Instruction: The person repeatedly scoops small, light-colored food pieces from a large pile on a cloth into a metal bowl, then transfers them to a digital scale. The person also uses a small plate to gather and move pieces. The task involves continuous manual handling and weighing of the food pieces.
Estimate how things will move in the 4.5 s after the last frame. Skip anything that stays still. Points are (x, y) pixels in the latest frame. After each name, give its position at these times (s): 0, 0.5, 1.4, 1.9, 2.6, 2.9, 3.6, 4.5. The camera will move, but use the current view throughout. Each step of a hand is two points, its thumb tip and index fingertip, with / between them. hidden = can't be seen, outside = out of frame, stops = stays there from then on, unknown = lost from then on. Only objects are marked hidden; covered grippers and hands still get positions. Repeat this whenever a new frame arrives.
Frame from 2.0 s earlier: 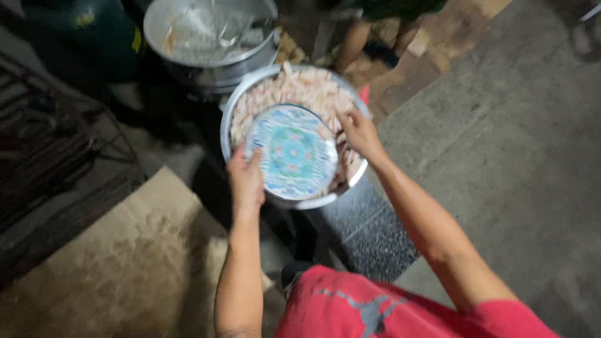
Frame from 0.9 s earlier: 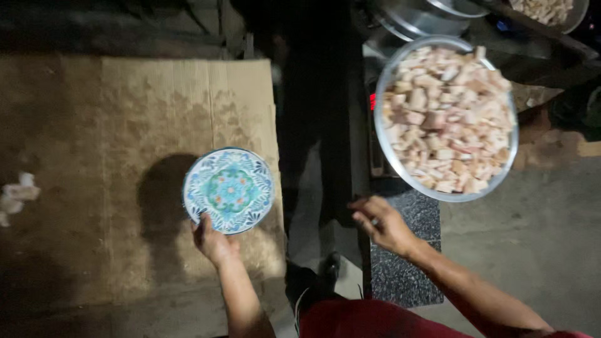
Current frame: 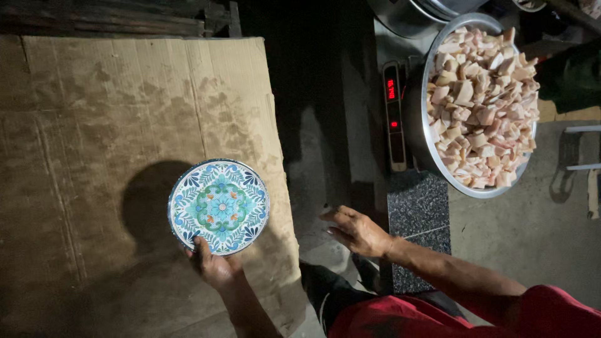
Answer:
blue patterned plate: (220, 207) (235, 202) (282, 323) outside outside outside outside outside
left hand: (200, 238)/(188, 224) (215, 232)/(207, 220) outside outside outside outside outside outside
right hand: (330, 233)/(320, 215) (353, 222)/(343, 205) (376, 328)/(367, 303) outside outside outside outside outside

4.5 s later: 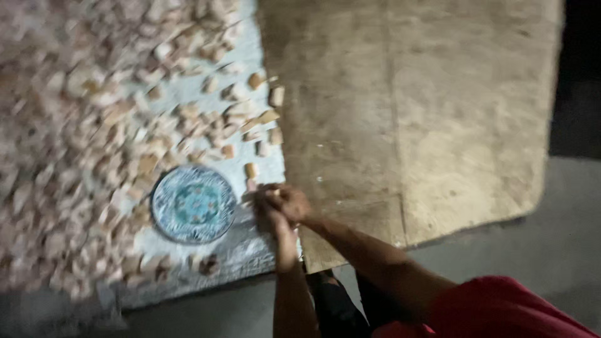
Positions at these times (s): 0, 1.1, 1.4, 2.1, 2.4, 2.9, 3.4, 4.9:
handful of pale food pieces: (270, 195) (490, 199) outside outside outside hidden hidden hidden
left hand: (262, 201)/(269, 193) (543, 223)/(544, 213) outside outside outside outside outside (398, 201)/(393, 196)
right hand: (266, 196)/(263, 192) (585, 256)/(560, 242) outside outside outside outside outside (383, 167)/(372, 149)

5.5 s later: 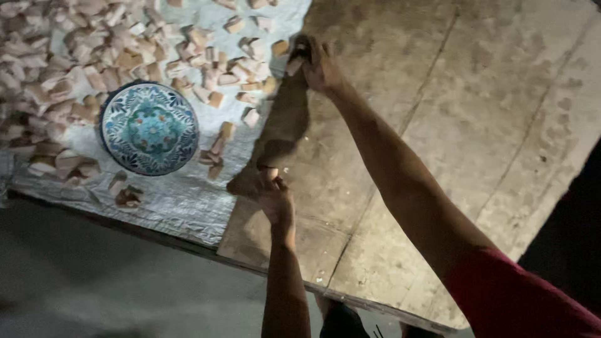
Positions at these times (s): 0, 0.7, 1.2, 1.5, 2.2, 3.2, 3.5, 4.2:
handful of pale food pieces: (252, 83) (233, 105) (235, 111) (224, 139) (540, 233) hidden hidden hidden
left hand: (277, 175)/(270, 169) (229, 158)/(232, 155) (222, 151)/(218, 147) (217, 151)/(213, 146) (520, 232)/(533, 219) outside (453, 270)/(465, 274) (466, 280)/(478, 292)
right hand: (301, 61)/(299, 39) (239, 102)/(235, 97) (240, 126)/(230, 110) (221, 144)/(217, 134) (555, 209)/(549, 209) outside outside/(561, 317) outside

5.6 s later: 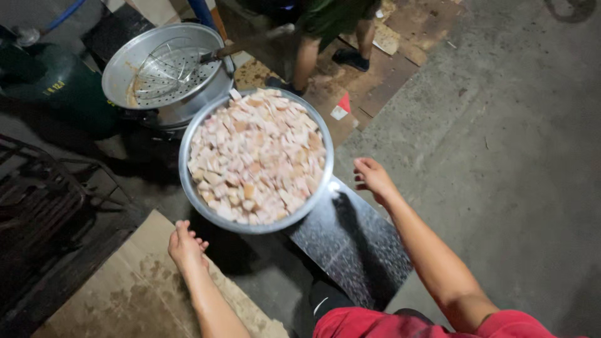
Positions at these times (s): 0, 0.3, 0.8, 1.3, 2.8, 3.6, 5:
large metal bowl of food pieces: (256, 158) (259, 162) (275, 173) (333, 192) (401, 337) hidden hidden
left hand: (179, 226)/(189, 225) (188, 178)/(195, 184) (206, 186)/(211, 196) (253, 203)/(266, 216) outside outside outside
right hand: (357, 162)/(354, 163) (326, 132)/(324, 142) (339, 143)/(336, 149) (400, 170)/(395, 177) outside outside outside

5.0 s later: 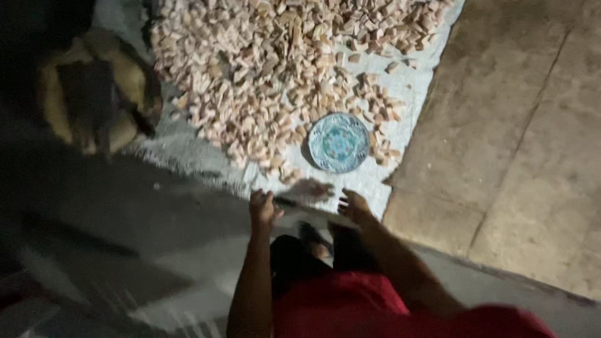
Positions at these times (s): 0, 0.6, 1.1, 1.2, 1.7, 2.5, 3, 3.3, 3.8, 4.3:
blue patterned plate: (339, 143) (339, 143) (341, 174) (335, 156) (418, 233) (391, 139) (497, 41) (400, 58) (464, 79) outside
left hand: (273, 195)/(266, 194) (273, 139)/(266, 138) (277, 163)/(276, 162) (283, 165)/(280, 165) (274, 178)/(273, 176) (311, 137)/(291, 112) (305, 139)/(294, 107) (300, 141)/(287, 112) (292, 138)/(284, 122) (295, 145)/(284, 131)
right hand: (345, 193)/(342, 194) (297, 141)/(296, 139) (350, 180)/(352, 191) (344, 169)/(350, 164) (439, 245)/(445, 236) (408, 152)/(416, 142) (520, 39)/(528, 30) (412, 60)/(416, 48) (485, 74)/(485, 74) outside

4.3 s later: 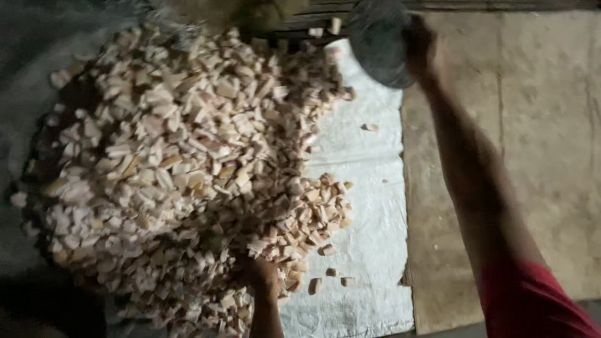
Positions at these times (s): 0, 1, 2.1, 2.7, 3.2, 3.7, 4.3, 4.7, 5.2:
blue patterned plate: (383, 42) (348, 249) (373, 319) hidden hidden hidden hidden hidden hidden
left hand: (273, 254)/(252, 243) (264, 265)/(253, 264) (400, 319)/(395, 304) outside outside outside outside outside outside
right hand: (425, 29)/(421, 25) (369, 235)/(369, 216) outside outside outside outside outside outside outside

